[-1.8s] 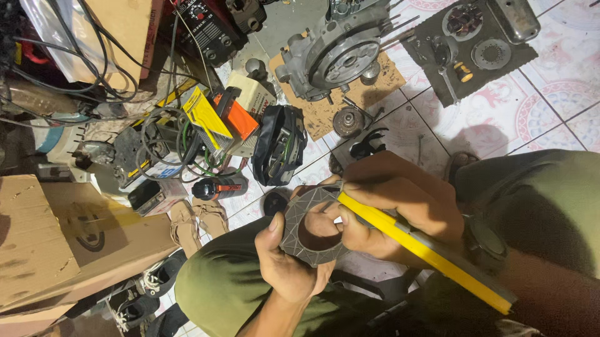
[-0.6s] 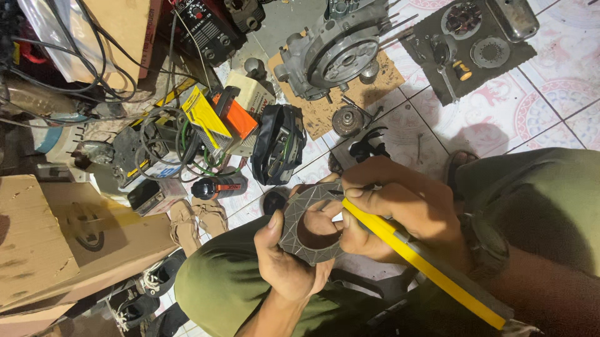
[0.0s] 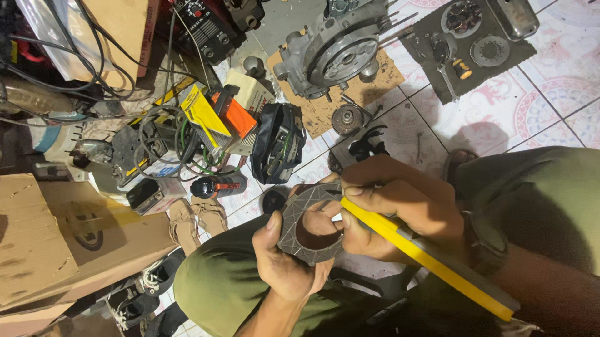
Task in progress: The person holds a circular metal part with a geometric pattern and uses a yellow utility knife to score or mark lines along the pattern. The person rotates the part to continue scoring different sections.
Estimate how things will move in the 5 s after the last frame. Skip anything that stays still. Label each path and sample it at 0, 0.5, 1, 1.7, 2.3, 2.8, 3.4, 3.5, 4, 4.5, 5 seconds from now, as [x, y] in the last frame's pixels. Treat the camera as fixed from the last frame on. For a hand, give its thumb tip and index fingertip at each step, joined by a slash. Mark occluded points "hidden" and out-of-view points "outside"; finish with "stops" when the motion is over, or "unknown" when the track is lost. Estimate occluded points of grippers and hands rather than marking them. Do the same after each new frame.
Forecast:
yellow and grey utility knife: [427, 254] [429, 253] [429, 247] [432, 249] [429, 247] [428, 242] [433, 241] [440, 247] [427, 243] stops
left hand: [274, 220]/[312, 203] [276, 220]/[316, 196] [271, 218]/[331, 234] [277, 217]/[330, 186] [276, 218]/[334, 234] [277, 214]/[328, 243] [279, 216]/[333, 240] [279, 218]/[338, 181] [277, 217]/[330, 236] stops
right hand: [354, 220]/[346, 193] [360, 203]/[349, 188] [347, 210]/[352, 190] [343, 217]/[354, 192] [359, 194]/[348, 186] [343, 215]/[353, 181] [343, 199]/[356, 185] [351, 215]/[362, 192] [345, 202]/[349, 188] [343, 214]/[357, 181] [345, 204]/[355, 187]

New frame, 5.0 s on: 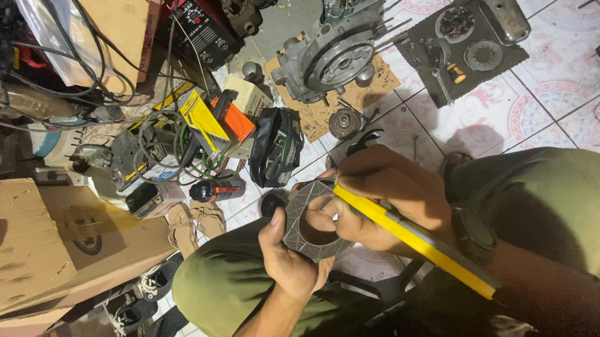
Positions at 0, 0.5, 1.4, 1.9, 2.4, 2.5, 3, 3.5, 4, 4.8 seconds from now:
yellow and grey utility knife: [414, 237] [460, 207] [447, 223] [439, 224] [437, 218] [433, 216] [432, 215] [432, 215] [432, 215] [459, 201]
left hand: [276, 219]/[328, 237] [269, 214]/[332, 180] [273, 207]/[346, 192] [273, 208]/[334, 240] [276, 211]/[341, 185] [278, 214]/[326, 237] [279, 213]/[327, 238] [278, 214]/[334, 235] [278, 215]/[341, 202] [252, 206]/[318, 175]
right hand: [337, 203]/[346, 186] [362, 195]/[384, 162] [346, 185]/[360, 176] [335, 181]/[356, 176] [342, 191]/[350, 182] [339, 194]/[346, 183] [342, 190]/[349, 182] [341, 190]/[349, 185] [342, 190]/[350, 184] [412, 211]/[368, 173]

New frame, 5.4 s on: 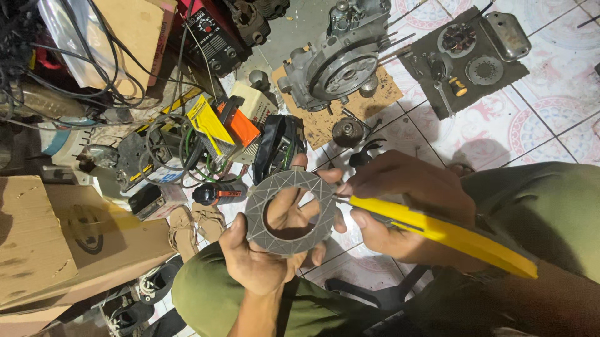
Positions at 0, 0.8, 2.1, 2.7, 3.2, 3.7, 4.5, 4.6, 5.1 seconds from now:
yellow and grey utility knife: [443, 230] [433, 233] [408, 243] [408, 244] [403, 244] [405, 257] [407, 265] [408, 265] [412, 268]
left hand: [240, 221]/[304, 173] [223, 212]/[300, 163] [226, 211]/[294, 175] [226, 214]/[294, 174] [232, 213]/[290, 177] [233, 216]/[298, 178] [235, 214]/[300, 177] [234, 215]/[295, 180] [235, 215]/[301, 180]
right hand: [351, 208]/[357, 198] [342, 204]/[351, 207] [333, 221]/[338, 205] [333, 217]/[335, 205] [327, 223]/[331, 203] [344, 218]/[336, 206] [340, 234]/[330, 215] [338, 228]/[332, 216] [338, 233]/[334, 222]

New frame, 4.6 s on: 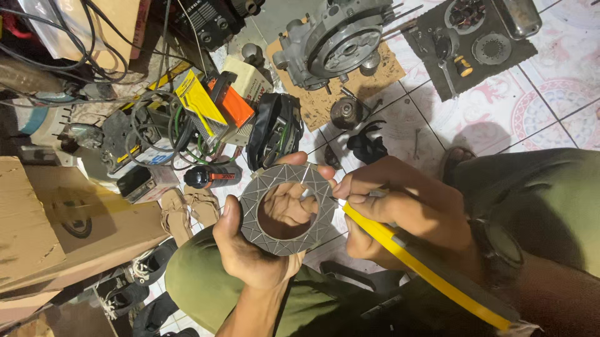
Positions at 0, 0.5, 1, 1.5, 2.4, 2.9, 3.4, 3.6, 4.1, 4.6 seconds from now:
yellow and grey utility knife: [426, 264] [432, 269] [435, 273] [432, 269] [441, 269] [445, 273] [439, 263] [442, 265] [446, 273] [464, 277]
left hand: [230, 206]/[297, 167] [231, 205]/[304, 166] [223, 206]/[301, 166] [225, 206]/[296, 169] [220, 209]/[295, 168] [221, 218]/[301, 168] [221, 221]/[286, 177] [223, 224]/[303, 169] [229, 220]/[308, 169] [225, 225]/[305, 173]
right hand: [346, 221]/[340, 208] [347, 227]/[343, 215] [349, 236]/[348, 210] [348, 246]/[365, 218] [348, 241]/[353, 218] [356, 255]/[364, 223] [351, 233]/[343, 205] [350, 240]/[354, 218] [351, 228]/[345, 214] [356, 233]/[371, 225]

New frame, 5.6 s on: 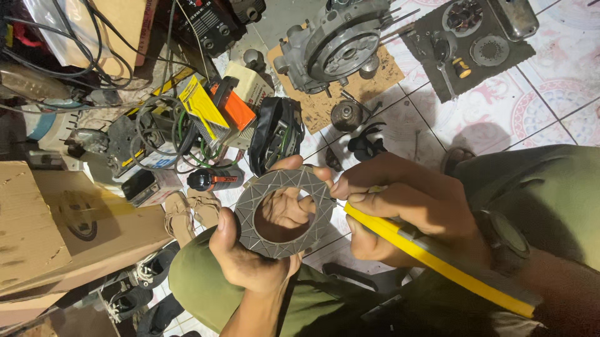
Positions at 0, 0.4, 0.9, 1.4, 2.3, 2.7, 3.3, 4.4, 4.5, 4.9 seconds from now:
yellow and grey utility knife: [440, 256] [443, 260] [443, 260] [440, 260] [446, 262] [452, 264] [457, 258] [445, 265] [443, 264] [449, 263]
left hand: [226, 218]/[297, 165] [225, 217]/[298, 165] [222, 216]/[296, 162] [221, 220]/[294, 166] [225, 226]/[297, 170] [228, 225]/[300, 169] [231, 227]/[305, 171] [234, 230]/[304, 171] [235, 233]/[303, 171] [235, 228]/[304, 170]
right hand: [342, 223]/[346, 203] [344, 232]/[347, 207] [342, 231]/[346, 205] [344, 223]/[345, 207] [350, 229]/[360, 214] [353, 225]/[369, 222] [352, 221]/[375, 219] [365, 206]/[343, 196] [360, 209]/[347, 205] [371, 207]/[347, 201]

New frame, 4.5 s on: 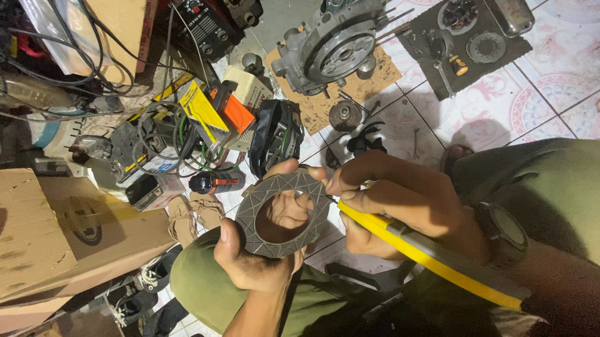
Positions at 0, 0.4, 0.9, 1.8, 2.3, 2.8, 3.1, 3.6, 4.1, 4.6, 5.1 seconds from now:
yellow and grey utility knife: [429, 255] [435, 254] [429, 247] [440, 249] [436, 254] [432, 251] [433, 244] [441, 241] [437, 246] [432, 244] [437, 243]
left hand: [228, 230]/[295, 169] [228, 225]/[296, 168] [226, 224]/[295, 167] [227, 223]/[293, 165] [224, 214]/[289, 161] [222, 217]/[287, 163] [221, 216]/[288, 162] [222, 220]/[292, 164] [226, 221]/[296, 165] stops
right hand: [349, 204]/[337, 200] [359, 202]/[337, 197] [351, 221]/[357, 227] [347, 211]/[362, 211] [359, 203]/[352, 215] [344, 214]/[350, 210] [337, 209]/[354, 211] [331, 204]/[356, 208] [344, 209]/[348, 205] [340, 212]/[355, 211] [333, 204]/[346, 204]

